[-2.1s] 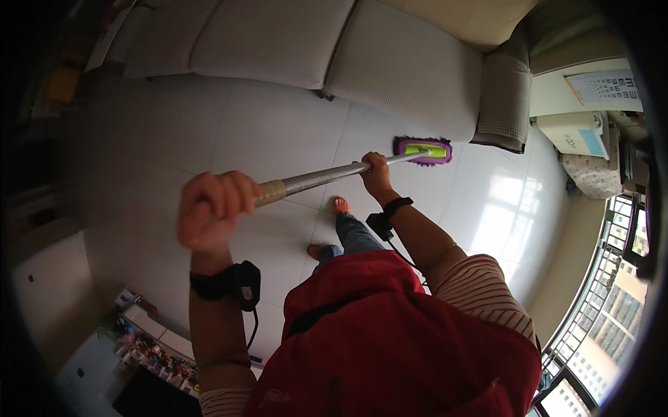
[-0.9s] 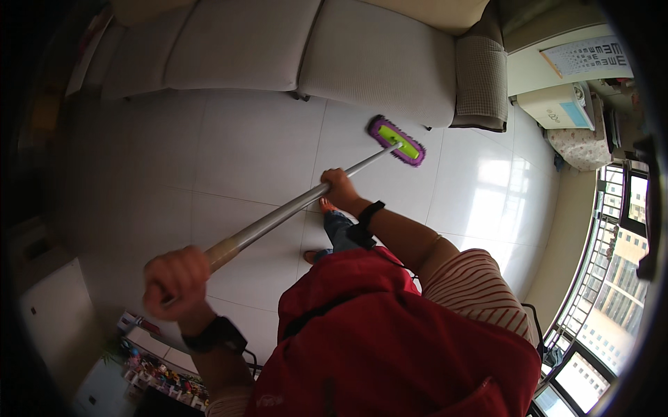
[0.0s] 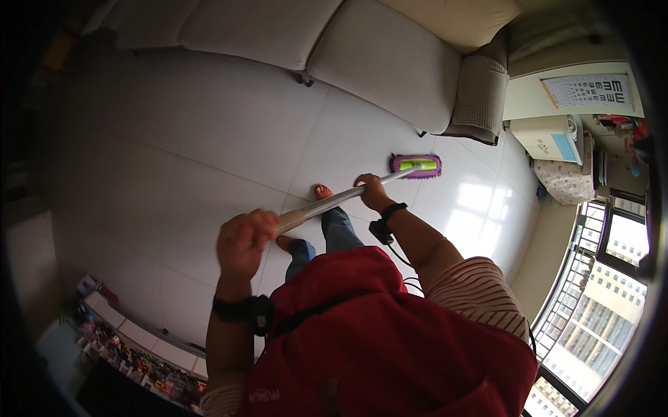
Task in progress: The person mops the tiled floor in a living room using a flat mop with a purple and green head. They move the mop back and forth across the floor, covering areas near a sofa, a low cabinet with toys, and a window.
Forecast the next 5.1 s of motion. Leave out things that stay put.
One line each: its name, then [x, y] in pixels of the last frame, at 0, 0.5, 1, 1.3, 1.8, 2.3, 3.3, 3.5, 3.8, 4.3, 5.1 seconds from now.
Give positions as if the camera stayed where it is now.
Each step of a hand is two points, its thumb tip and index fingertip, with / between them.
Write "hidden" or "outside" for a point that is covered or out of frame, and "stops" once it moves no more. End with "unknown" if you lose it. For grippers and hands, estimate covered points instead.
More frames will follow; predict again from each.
flat mop with purple and green head: [416, 167] [256, 128] [359, 128] [410, 117] [433, 172] [457, 185] [259, 158] [352, 191] [416, 220] [306, 150] [353, 198]
left hand: [249, 226]/[269, 233] [153, 397]/[165, 399] [123, 324]/[133, 329] [216, 221]/[234, 206] [146, 219]/[174, 184] [351, 252]/[363, 240] [127, 404]/[119, 398] [112, 359]/[118, 357] [236, 283]/[245, 283] [102, 409]/[100, 401] [98, 351]/[102, 354]
right hand: [359, 190]/[355, 186] [210, 241]/[207, 241] [264, 218]/[268, 212] [344, 167]/[344, 164] [325, 194]/[332, 187] [397, 202]/[396, 199] [188, 277]/[186, 271] [246, 253]/[249, 246] [346, 226]/[346, 225] [206, 249]/[203, 246] [249, 257]/[251, 247]

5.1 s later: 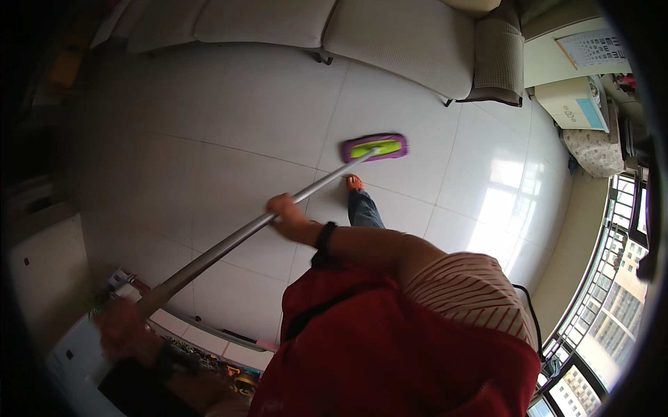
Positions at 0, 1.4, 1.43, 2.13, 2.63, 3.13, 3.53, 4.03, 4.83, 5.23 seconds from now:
flat mop with purple and green head: [375, 149] [377, 119] [380, 120] [399, 103] [392, 113] [397, 133] [421, 122] [404, 121] [412, 115] [413, 116]
left hand: [107, 314]/[111, 318] [205, 110]/[211, 107] [218, 116]/[223, 113] [261, 140]/[263, 143] [257, 143]/[257, 147] [260, 138]/[260, 143] [266, 108]/[268, 113] [263, 132]/[263, 136] [253, 113]/[256, 116] [256, 125]/[256, 130]
right hand: [272, 221]/[273, 211] [451, 71]/[454, 81] [464, 82]/[467, 92] [484, 115]/[482, 124] [457, 141]/[454, 147] [460, 143]/[459, 151] [490, 155]/[489, 160] [466, 153]/[464, 159] [461, 131]/[460, 138] [455, 139]/[456, 145]

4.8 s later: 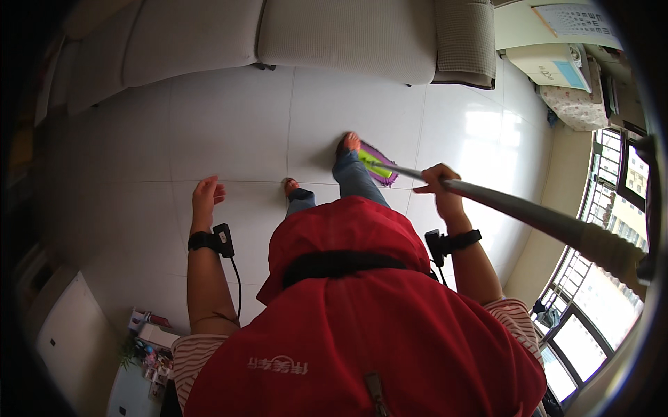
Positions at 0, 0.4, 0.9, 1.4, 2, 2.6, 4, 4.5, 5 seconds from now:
flat mop with purple and green head: [376, 164] [377, 163] [390, 172] [452, 179] [435, 167] [189, 206] [361, 167] [363, 153] [359, 142]
left hand: [215, 179]/[219, 180] [221, 184]/[223, 186] [191, 121]/[198, 91] [114, 341]/[97, 305] [272, 292]/[278, 286] outside [219, 190]/[224, 184] stops
right hand: [429, 178]/[429, 183] [424, 185]/[424, 191] [409, 142]/[414, 149] [336, 198]/[339, 194] [367, 192]/[362, 191] [187, 308]/[184, 307] [436, 131]/[435, 138] [449, 123]/[448, 130] [449, 136]/[449, 143]

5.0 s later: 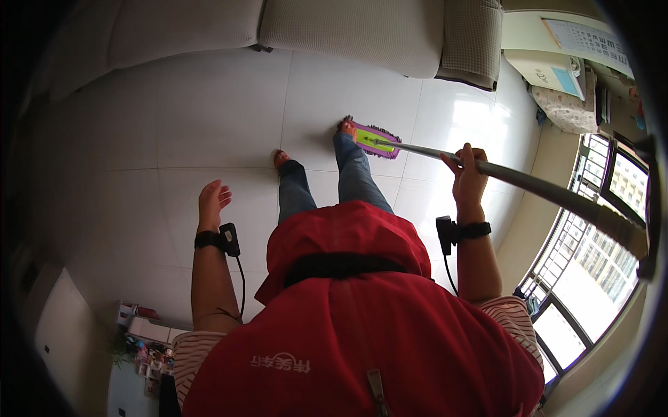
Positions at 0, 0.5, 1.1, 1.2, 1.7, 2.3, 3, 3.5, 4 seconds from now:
flat mop with purple and green head: [374, 141] [370, 141] [381, 137] [377, 137] [380, 144] [393, 146] [472, 196] [375, 178] [182, 183]
left hand: [218, 183]/[220, 181] [222, 171]/[224, 169] [218, 169]/[220, 167] [222, 169]/[225, 166] [222, 165]/[225, 160] [221, 145]/[222, 131] [255, 382]/[248, 351] [199, 334]/[208, 332] [158, 410]/[155, 408]
right hand: [462, 143]/[460, 149] [452, 156]/[454, 162] [464, 154]/[464, 160] [459, 154]/[460, 160] [450, 169]/[451, 175] [476, 119]/[477, 123] [361, 195]/[360, 191] [297, 207]/[292, 203] [165, 296]/[163, 294]

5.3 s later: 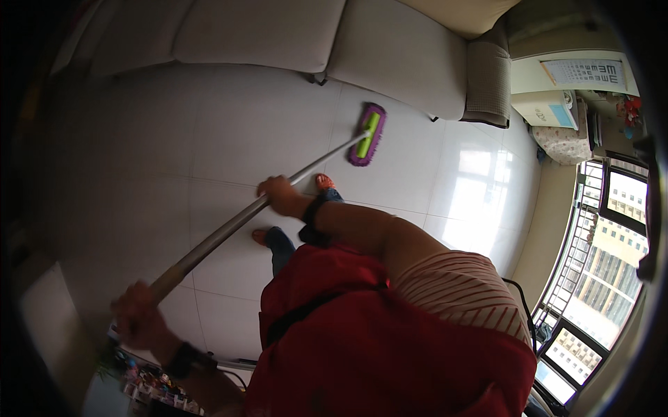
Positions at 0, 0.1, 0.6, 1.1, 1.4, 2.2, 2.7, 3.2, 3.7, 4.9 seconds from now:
flat mop with purple and green head: [367, 133] [309, 142] [156, 198] [294, 198] [298, 212] [182, 219] [201, 215] [174, 130] [163, 155] [116, 168]
left hand: [123, 319]/[136, 322] [115, 372]/[125, 374] outside [105, 339]/[113, 345] [119, 313]/[127, 312] [101, 403]/[97, 400] [123, 402]/[129, 403] [121, 360]/[130, 366] [143, 395]/[151, 399] [141, 394]/[144, 395]
right hand: [270, 200]/[261, 198] [219, 239]/[213, 237] [154, 318]/[151, 314] [226, 254]/[229, 249] [258, 236]/[255, 232] [148, 291]/[146, 288] [176, 292]/[176, 289] [176, 241]/[176, 239] [180, 283]/[180, 282] [147, 277]/[146, 276]

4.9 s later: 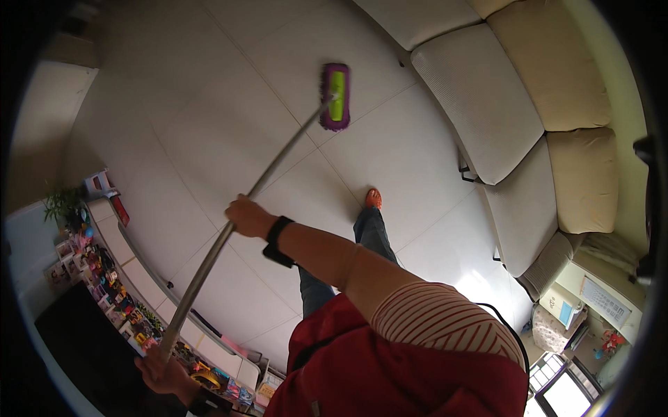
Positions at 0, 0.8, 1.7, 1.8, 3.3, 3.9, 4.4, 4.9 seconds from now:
flat mop with purple and green head: [334, 97] [407, 107] [426, 150] [415, 154] [458, 272] [484, 253] [469, 222] [465, 202]
left hand: [144, 360]/[148, 364] [210, 298]/[214, 300] [208, 311]/[212, 316] [192, 325]/[198, 332] [270, 380]/[264, 375] [377, 293]/[369, 290] [390, 258]/[382, 258] [327, 300]/[322, 301]
right hand: [241, 222]/[239, 221] [330, 194]/[330, 193] [325, 231]/[325, 229] [309, 240]/[309, 238] [339, 320]/[343, 317] [424, 262]/[427, 264] [440, 228]/[439, 228] [376, 262]/[373, 259]

